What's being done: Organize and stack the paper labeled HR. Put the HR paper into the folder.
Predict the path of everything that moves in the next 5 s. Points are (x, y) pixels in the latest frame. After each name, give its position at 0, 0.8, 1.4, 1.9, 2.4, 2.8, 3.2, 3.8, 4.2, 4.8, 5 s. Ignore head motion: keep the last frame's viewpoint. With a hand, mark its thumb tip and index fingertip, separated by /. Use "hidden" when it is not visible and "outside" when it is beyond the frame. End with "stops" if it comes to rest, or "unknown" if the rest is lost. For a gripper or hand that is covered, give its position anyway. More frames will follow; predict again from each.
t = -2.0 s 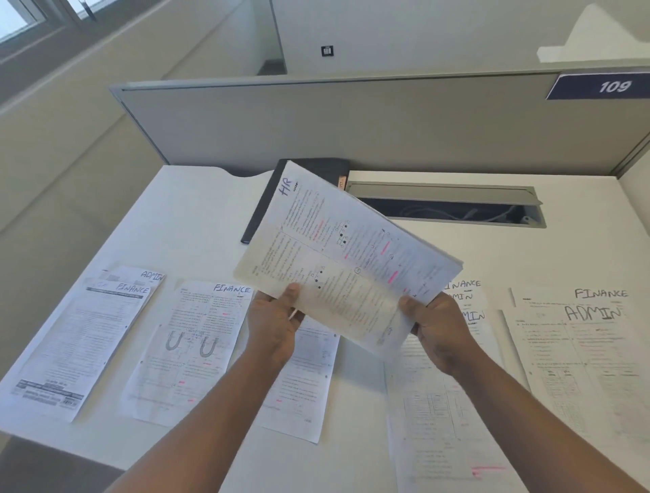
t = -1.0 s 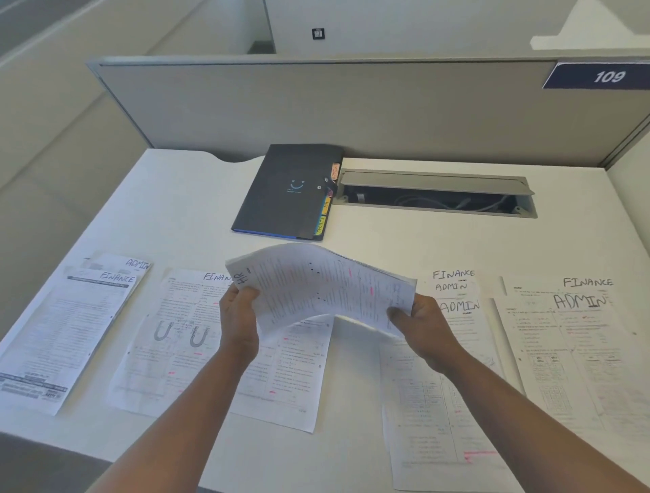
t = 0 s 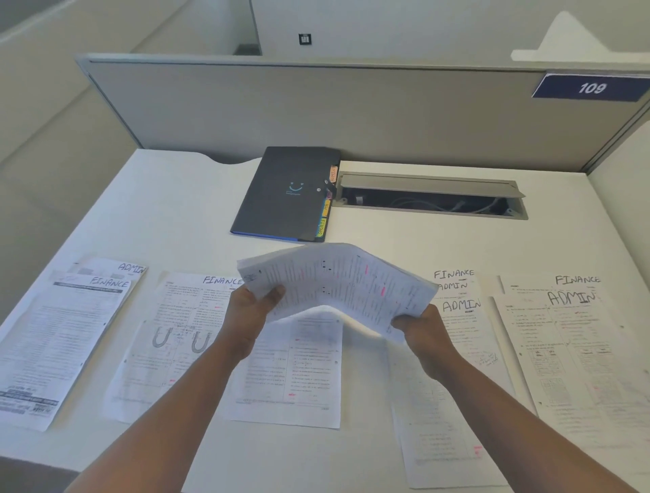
stack of papers labeled HR: (335, 282) (269, 240) (333, 244) (331, 219) (384, 191) (382, 194) (379, 198) (377, 200) (375, 200) (380, 195) (369, 189)
black smiley folder: (288, 192) (288, 192) (288, 192) (288, 192) (288, 192) (288, 192) (288, 192) (288, 192) (283, 186) (278, 181) (277, 181)
left hand: (283, 287)/(282, 282) (223, 209)/(225, 215) (279, 223)/(236, 174) (288, 230)/(296, 223) (309, 236)/(290, 207) (314, 238)/(294, 214) (304, 227)/(295, 221) (297, 238)/(293, 226) (301, 239)/(292, 218) (287, 217)/(284, 205) (279, 214)/(279, 205)
right hand: (395, 324)/(387, 309) (330, 247)/(340, 218) (381, 251)/(370, 252) (361, 236)/(354, 232) (399, 213)/(395, 206) (395, 216)/(389, 213) (395, 218)/(388, 216) (394, 218)/(388, 217) (393, 218)/(386, 217) (396, 212)/(388, 205) (390, 203)/(382, 198)

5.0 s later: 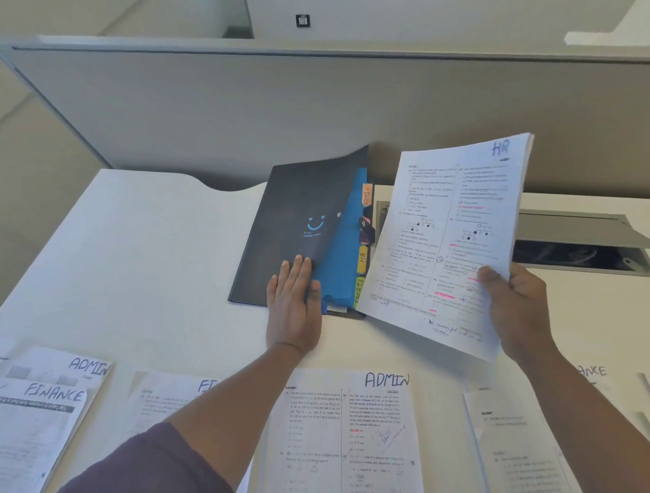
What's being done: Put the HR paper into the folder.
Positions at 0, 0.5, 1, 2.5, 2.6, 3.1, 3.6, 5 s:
stack of papers labeled HR: (447, 246) (437, 236) (432, 240) (441, 233) (443, 233) (415, 237) (427, 218) (411, 223)
left hand: (309, 281)/(304, 259) (294, 276)/(292, 264) (281, 272)/(294, 283) (278, 271)/(290, 280) (276, 270)/(290, 281) (278, 272)/(301, 291) (279, 274)/(300, 288) (341, 305)/(322, 267)
right hand: (481, 268)/(472, 264) (477, 254)/(465, 256) (467, 260)/(454, 262) (488, 257)/(473, 263) (484, 258)/(468, 263) (456, 258)/(440, 263) (466, 241)/(447, 247) (434, 251)/(422, 249)

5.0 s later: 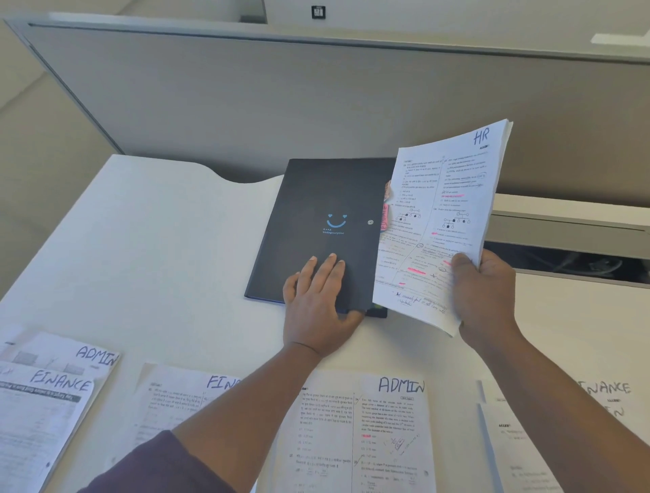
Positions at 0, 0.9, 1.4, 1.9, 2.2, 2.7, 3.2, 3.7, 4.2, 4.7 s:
stack of papers labeled HR: (434, 226) (436, 232) (439, 232) (431, 241) (429, 248) (421, 235) (415, 215) (391, 232) (389, 235) (381, 245)
left hand: (355, 306)/(337, 266) (350, 307)/(335, 266) (345, 288)/(338, 268) (355, 303)/(337, 268) (339, 307)/(334, 257) (324, 275)/(317, 255) (323, 275)/(319, 255) (327, 275)/(321, 256) (332, 298)/(333, 257) (338, 296)/(336, 256)
right hand: (456, 256)/(444, 253) (466, 257)/(453, 252) (476, 256)/(463, 258) (463, 266)/(453, 265) (458, 274)/(448, 275) (468, 248)/(455, 253) (455, 223)/(444, 227) (428, 238)/(419, 238) (391, 242)/(385, 237) (394, 262)/(381, 261)

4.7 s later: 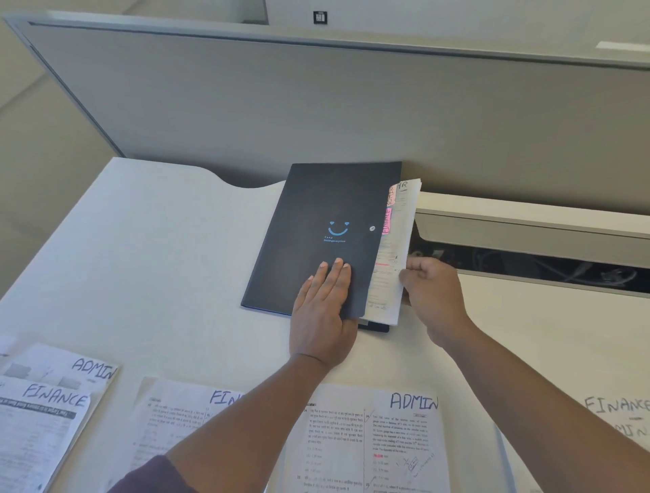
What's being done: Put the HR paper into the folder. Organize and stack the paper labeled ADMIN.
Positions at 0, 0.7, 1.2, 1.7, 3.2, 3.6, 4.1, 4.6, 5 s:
stack of papers labeled HR: (391, 254) (366, 291) (365, 291) hidden hidden hidden hidden hidden hidden
ADMIN sheet with pen scribble: (366, 447) (366, 447) (366, 447) (366, 447) outside outside outside outside outside
FINANCE sheet with black bands: (36, 435) (36, 435) (36, 435) (36, 435) (36, 435) (36, 435) (36, 435) (24, 471) (11, 490)
left hand: (348, 306)/(344, 265) (353, 293)/(347, 269) (351, 292)/(346, 265) (357, 313)/(349, 273) outside outside outside outside outside
right hand: (405, 271)/(391, 270) (366, 259)/(364, 244) (369, 263)/(367, 257) (388, 270)/(404, 237) outside outside outside outside outside

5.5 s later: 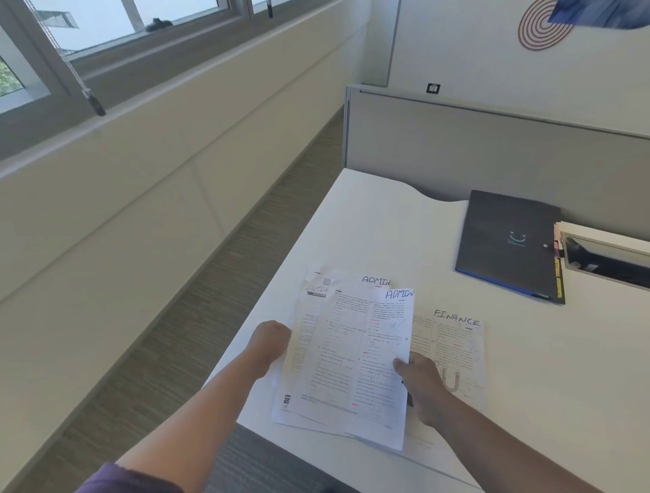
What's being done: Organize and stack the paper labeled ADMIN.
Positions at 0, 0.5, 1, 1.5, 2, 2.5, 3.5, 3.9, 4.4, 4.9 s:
ADMIN sheet with pen scribble: (355, 359) (354, 364) (365, 364) (377, 345) (419, 344) (573, 387) hidden hidden hidden hidden
ADMIN sheet with two gray diagrams: (310, 330) (307, 330) (314, 332) (301, 274) (370, 257) (476, 346) (611, 432) (637, 447) (599, 439) (594, 433)
left hand: (283, 342)/(288, 342) (296, 337)/(301, 348) (289, 324)/(297, 320) (263, 289)/(281, 284) (336, 271)/(344, 262) (462, 337)/(473, 323) (591, 406)/(592, 402) (625, 423)/(618, 420) (619, 428)/(605, 422) (614, 423)/(602, 419)
right hand: (397, 362)/(389, 359) (397, 369)/(388, 366) (406, 365)/(396, 362) (422, 355)/(409, 355) (470, 365)/(456, 358) (608, 400)/(589, 386) outside outside outside outside

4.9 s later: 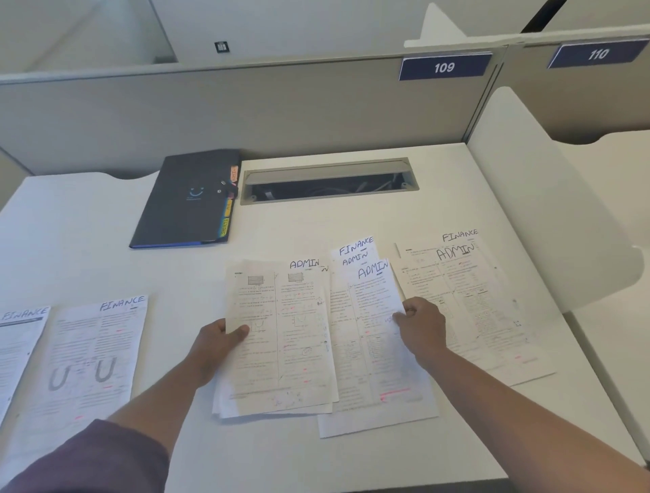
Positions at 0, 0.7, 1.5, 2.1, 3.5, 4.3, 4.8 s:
ADMIN sheet with pink highlight: (371, 348) (389, 288) (290, 348) (286, 348) (285, 350) hidden hidden
ADMIN sheet with punched holes: (352, 260) (352, 260) (352, 260) (365, 328) (384, 270) (303, 356) (289, 357)
left hand: (248, 329)/(247, 329) (250, 334)/(249, 330) (251, 332)/(248, 330) (251, 333)/(248, 330) (251, 332)/(248, 328) (249, 324)/(249, 328) (259, 338)/(250, 331)
right hand: (399, 316)/(401, 313) (424, 247)/(420, 247) (334, 324)/(330, 312) (387, 321)/(389, 307) (429, 253)/(424, 250) (349, 352)/(344, 347) (347, 344)/(353, 340)

